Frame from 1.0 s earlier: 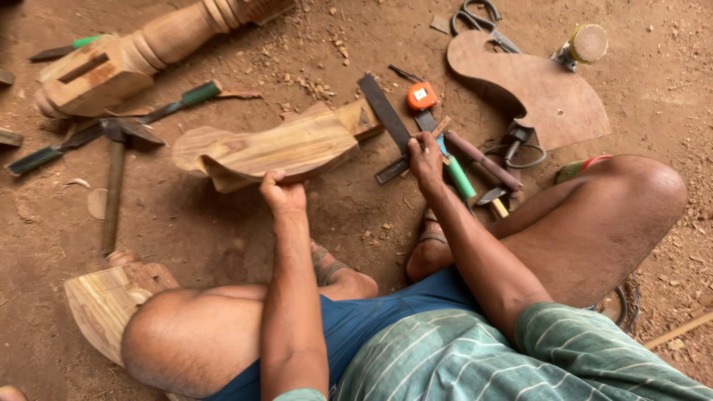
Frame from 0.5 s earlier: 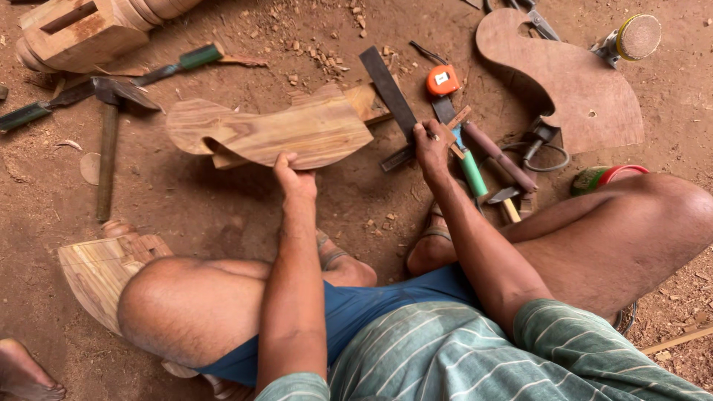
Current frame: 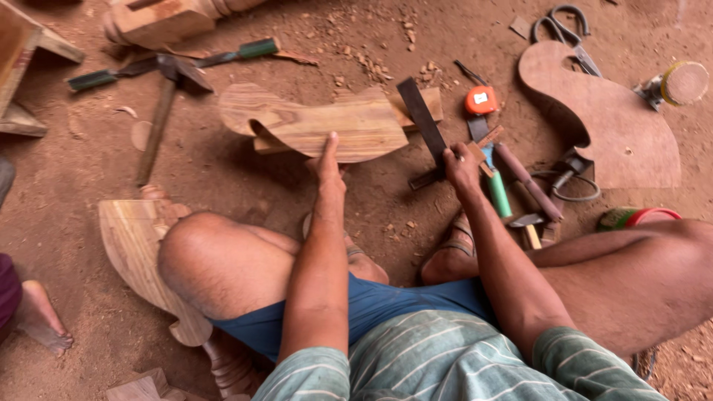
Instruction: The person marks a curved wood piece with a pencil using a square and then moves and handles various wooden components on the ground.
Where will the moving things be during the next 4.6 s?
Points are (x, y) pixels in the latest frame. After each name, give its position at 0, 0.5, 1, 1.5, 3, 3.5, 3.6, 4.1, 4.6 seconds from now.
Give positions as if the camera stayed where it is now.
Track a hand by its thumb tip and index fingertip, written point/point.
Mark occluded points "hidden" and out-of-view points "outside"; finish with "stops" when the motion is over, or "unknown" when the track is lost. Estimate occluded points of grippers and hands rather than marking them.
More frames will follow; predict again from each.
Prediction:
curved wood piece: (317, 126) (321, 133) (324, 139) (380, 89) (311, 116) (306, 147) (305, 145) (305, 141) (306, 125)
metal try square: (428, 131) (435, 141) (418, 152) stops
black pencil: (459, 157) (470, 161) (407, 168) (440, 119) (412, 153) (374, 152) (366, 148) (382, 142) hidden
left hand: (334, 135)/(321, 141) (330, 151)/(332, 155) (335, 137)/(324, 150) (396, 162)/(375, 138) (265, 170)/(257, 151) (253, 162)/(253, 142) (255, 162)/(254, 140) (253, 162)/(251, 137) (254, 155)/(253, 139)
right hand: (447, 150)/(447, 153) (459, 151)/(462, 152) (387, 182)/(390, 147) (414, 112)/(423, 99) (386, 139)/(369, 131) (344, 153)/(338, 145) (335, 149)/(328, 140) (353, 147)/(347, 138) (414, 125)/(410, 121)

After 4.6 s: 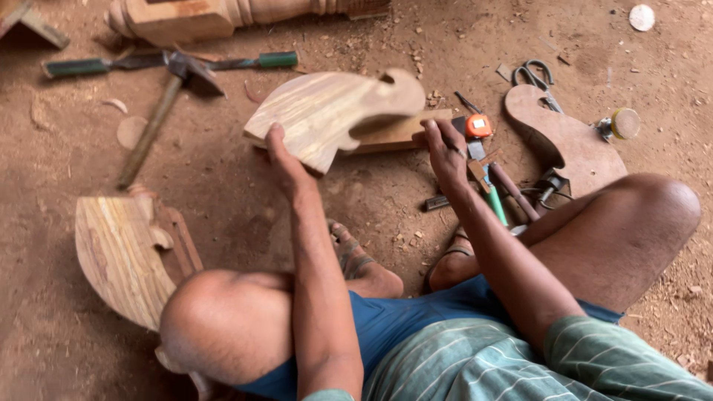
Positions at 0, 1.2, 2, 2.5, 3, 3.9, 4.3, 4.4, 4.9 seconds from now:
curved wood piece: (329, 111) (284, 101) stops
curved wood piece: (120, 262) (120, 262) (120, 262) (119, 252) (119, 244) (176, 276) (184, 271) (199, 256) (198, 262)
black pencil: hidden (348, 170) (366, 184) (380, 182) (373, 183) hidden hidden hidden hidden
left hand: (279, 127)/(272, 117) (31, 256)/(72, 249) (155, 327)/(138, 329) (140, 278)/(123, 288) (124, 293)/(82, 291) (172, 300)/(144, 283) (177, 299)/(149, 277) (184, 288)/(159, 268) (194, 304)/(166, 271)
right hand: (428, 126)/(421, 124) (347, 188)/(350, 193) (370, 202)/(377, 205) (378, 202)/(384, 207) (372, 200)/(378, 204) (367, 197)/(371, 187) (366, 198)/(371, 181) (366, 201)/(370, 183) (363, 195)/(366, 181)

